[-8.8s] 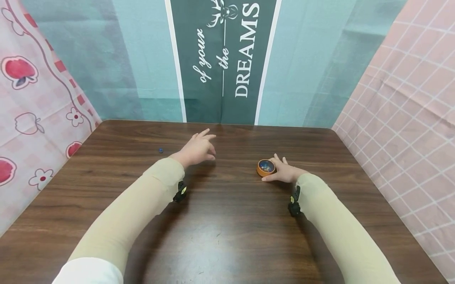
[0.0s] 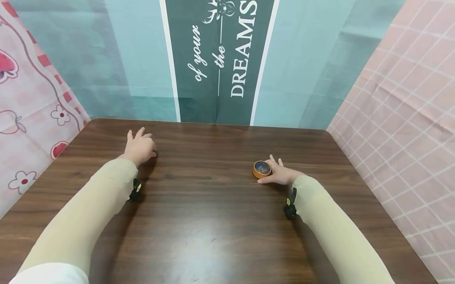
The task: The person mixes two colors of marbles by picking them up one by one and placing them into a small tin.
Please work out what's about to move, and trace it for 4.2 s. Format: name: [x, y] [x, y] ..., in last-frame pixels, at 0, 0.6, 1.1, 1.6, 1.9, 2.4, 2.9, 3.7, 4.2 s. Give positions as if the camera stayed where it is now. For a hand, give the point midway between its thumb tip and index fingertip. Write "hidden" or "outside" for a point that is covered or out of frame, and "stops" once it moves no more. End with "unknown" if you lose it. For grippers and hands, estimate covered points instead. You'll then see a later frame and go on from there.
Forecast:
blue marble: hidden [155, 154] [158, 153] [163, 152] [169, 152] [178, 154] [192, 156] [208, 156] [223, 157]
left hand: [156, 155] [155, 158] [157, 156] [163, 156] [169, 157] [180, 158] [194, 160] [212, 161] [227, 161]

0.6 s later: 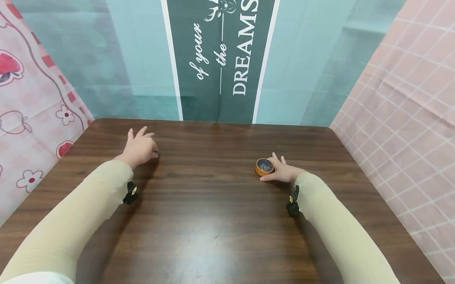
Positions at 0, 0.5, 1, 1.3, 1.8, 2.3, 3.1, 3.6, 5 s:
blue marble: [158, 152] [160, 151] [165, 151] [172, 151] [181, 152] [195, 154] [211, 155] [225, 155] [246, 160]
left hand: [158, 156] [160, 155] [166, 155] [172, 155] [183, 156] [197, 159] [214, 159] [229, 159] [251, 163]

